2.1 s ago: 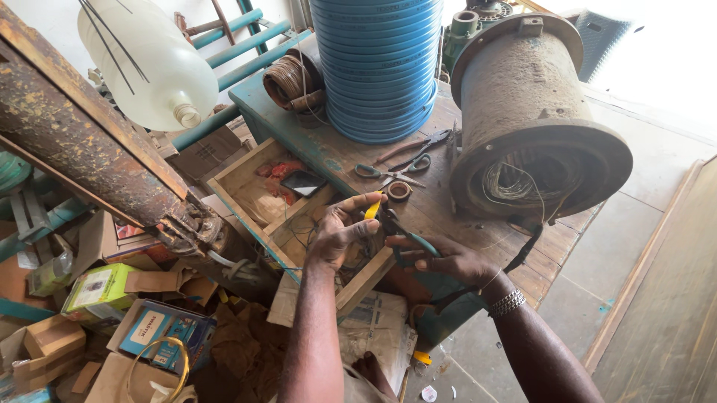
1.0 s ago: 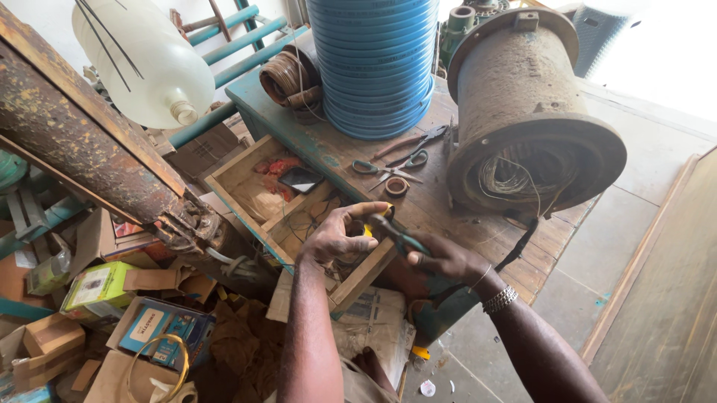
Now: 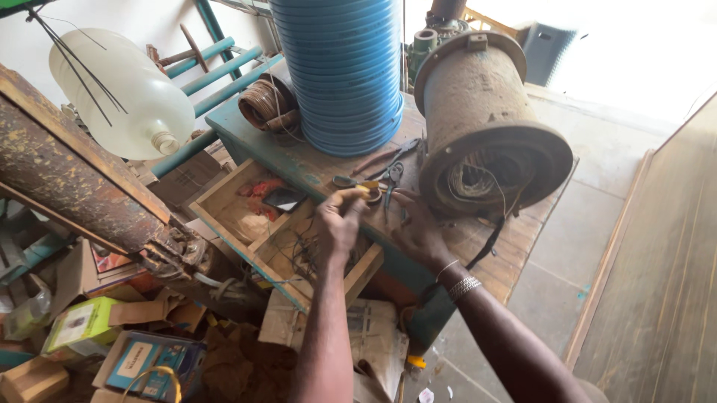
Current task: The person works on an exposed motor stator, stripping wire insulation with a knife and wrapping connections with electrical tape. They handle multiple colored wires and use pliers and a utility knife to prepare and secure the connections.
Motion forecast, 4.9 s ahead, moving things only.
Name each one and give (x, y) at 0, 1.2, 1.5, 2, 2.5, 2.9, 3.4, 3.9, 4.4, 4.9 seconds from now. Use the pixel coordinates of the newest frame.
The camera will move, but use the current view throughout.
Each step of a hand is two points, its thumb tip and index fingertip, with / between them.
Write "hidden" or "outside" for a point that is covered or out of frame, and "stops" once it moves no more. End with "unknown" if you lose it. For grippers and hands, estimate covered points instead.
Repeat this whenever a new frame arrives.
left hand: (367, 190)/(366, 179) (442, 244)/(439, 245) (439, 248)/(441, 246) (442, 253)/(442, 250) stops
right hand: (388, 226)/(391, 186) (448, 250)/(445, 244) (449, 251)/(445, 247) (451, 252)/(447, 248) (451, 254)/(446, 252) stops

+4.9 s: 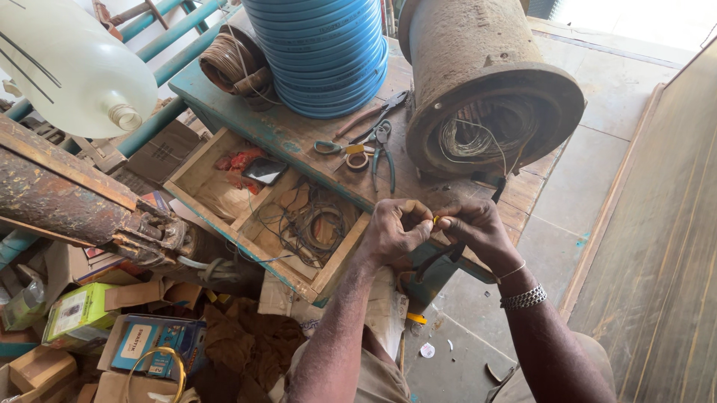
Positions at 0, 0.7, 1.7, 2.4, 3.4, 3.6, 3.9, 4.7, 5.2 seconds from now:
small piece of yellow-backed black tape: (436, 219) (436, 217) (437, 219) (437, 217) (424, 207) (425, 208) (437, 216) (451, 205) (498, 212)
black motor cable: (448, 250) (448, 250) (448, 250) (448, 250) (448, 250) (448, 250) (448, 250) (448, 250) (477, 206)
left hand: (430, 224)/(431, 221) (431, 224)/(431, 219) (431, 225)/(433, 221) (431, 223)/(434, 219) (423, 211)/(418, 209) (424, 213)/(418, 213) (428, 217)/(424, 215) (428, 200)/(431, 195) (462, 219)/(469, 207)
right hand: (441, 223)/(436, 218) (442, 221)/(438, 217) (442, 221)/(439, 219) (443, 219)/(440, 217) (429, 217)/(431, 209) (430, 215)/(432, 209) (442, 216)/(441, 214) (457, 215)/(444, 212) (506, 218)/(495, 220)

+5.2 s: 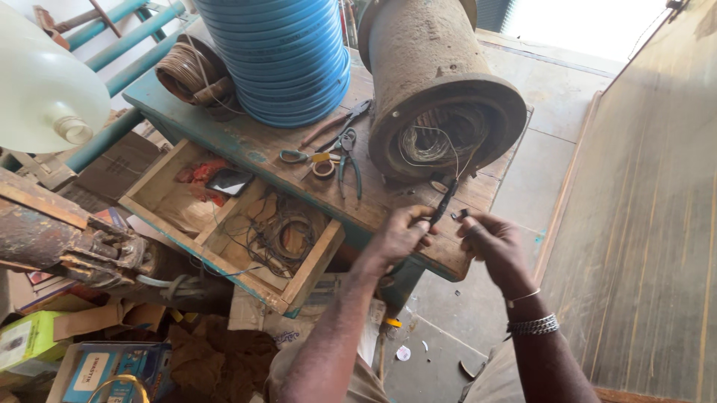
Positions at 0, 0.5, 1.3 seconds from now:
small piece of yellow-backed black tape: (460, 215) (412, 221) (412, 232)
black motor cable: (440, 209) (424, 206) (417, 204)
left hand: (427, 223)/(434, 211) (404, 221)/(399, 205) (400, 217)/(398, 212)
right hand: (467, 220)/(458, 223) (413, 218)/(404, 216) (421, 256)/(420, 268)

